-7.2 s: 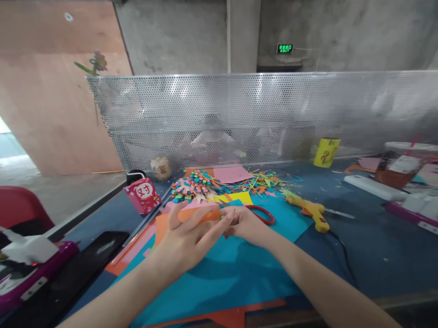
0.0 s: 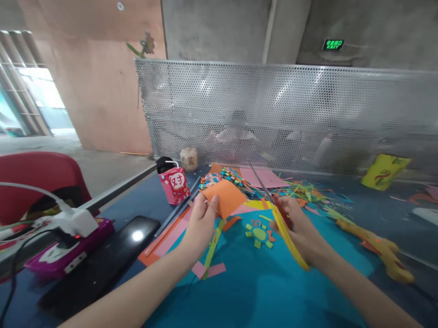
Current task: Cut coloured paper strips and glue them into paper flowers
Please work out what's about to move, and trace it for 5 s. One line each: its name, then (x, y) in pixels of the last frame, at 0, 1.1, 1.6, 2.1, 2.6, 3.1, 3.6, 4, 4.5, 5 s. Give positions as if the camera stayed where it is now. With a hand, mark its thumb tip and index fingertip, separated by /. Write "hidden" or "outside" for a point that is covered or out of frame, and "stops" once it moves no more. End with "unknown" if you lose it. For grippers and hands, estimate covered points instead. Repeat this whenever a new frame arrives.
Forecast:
orange rectangular paper piece: (224, 196) (210, 177) (229, 189) (229, 189) (214, 174) (220, 179) (222, 179) (221, 178) (221, 177) (226, 177)
scissors with red and yellow handles: (276, 210) (269, 233) (269, 239) (269, 240) (269, 241) (269, 241) (271, 241) (271, 240) (271, 241) (275, 240)
left hand: (220, 196)/(219, 199) (211, 190)/(211, 196) (215, 193)/(214, 198) (215, 194)/(214, 196) stops
right hand: (265, 221)/(273, 208) (262, 247)/(262, 229) (263, 254)/(261, 235) unknown

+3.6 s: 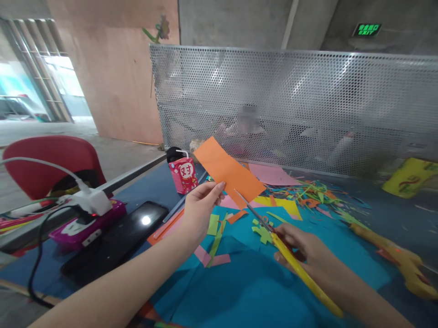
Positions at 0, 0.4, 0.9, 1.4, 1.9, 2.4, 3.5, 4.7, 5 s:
orange rectangular paper piece: (229, 172) (228, 172) (227, 171) (229, 172) (227, 172) (230, 175) (230, 175) (233, 178) (235, 180)
left hand: (224, 186)/(224, 189) (224, 186)/(223, 190) (225, 187)/(225, 192) (226, 188)/(225, 194) (226, 188)/(225, 194) (227, 189)/(227, 196) (228, 190)/(228, 199) (232, 191)/(232, 200) (232, 192)/(231, 202)
right hand: (270, 252)/(274, 246) (270, 252)/(282, 251) (270, 252)/(272, 247) (270, 253)/(272, 247) (269, 252)/(279, 253) (269, 249)/(276, 251) (268, 249)/(280, 254) (270, 249)/(275, 249) (269, 252)/(279, 252)

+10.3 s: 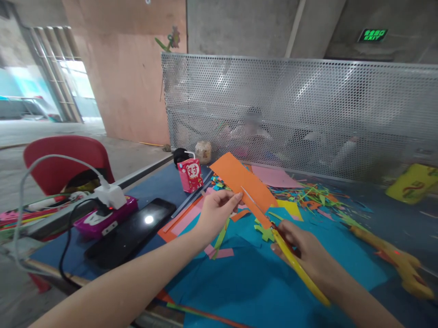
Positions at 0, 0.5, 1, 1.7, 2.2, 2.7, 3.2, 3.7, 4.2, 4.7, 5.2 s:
orange rectangular paper piece: (244, 185) (247, 186) (246, 185) (249, 186) (246, 185) (248, 186) (248, 186) (248, 185) (248, 186) (247, 188) (253, 193)
right hand: (269, 243)/(282, 246) (270, 244)/(281, 246) (271, 245)/(275, 243) (271, 246)/(275, 243) (272, 246)/(285, 248) (271, 244)/(282, 248) (271, 246)/(273, 241) (271, 245)/(280, 247) (271, 245)/(286, 249) (270, 245)/(275, 246) (271, 245)/(272, 240)

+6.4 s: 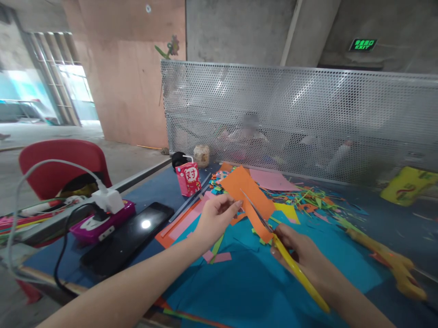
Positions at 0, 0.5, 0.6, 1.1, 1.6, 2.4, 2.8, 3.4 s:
orange rectangular paper piece: (248, 196) (250, 197) (250, 198) (251, 201) (252, 202) (252, 203) (252, 206) (252, 209)
left hand: (243, 202)/(238, 213) (245, 204)/(242, 214) (246, 206)/(245, 214) (241, 200)/(238, 213) (238, 197)/(236, 211) (241, 199)/(237, 214) (243, 203)/(241, 217) (247, 208)/(247, 219)

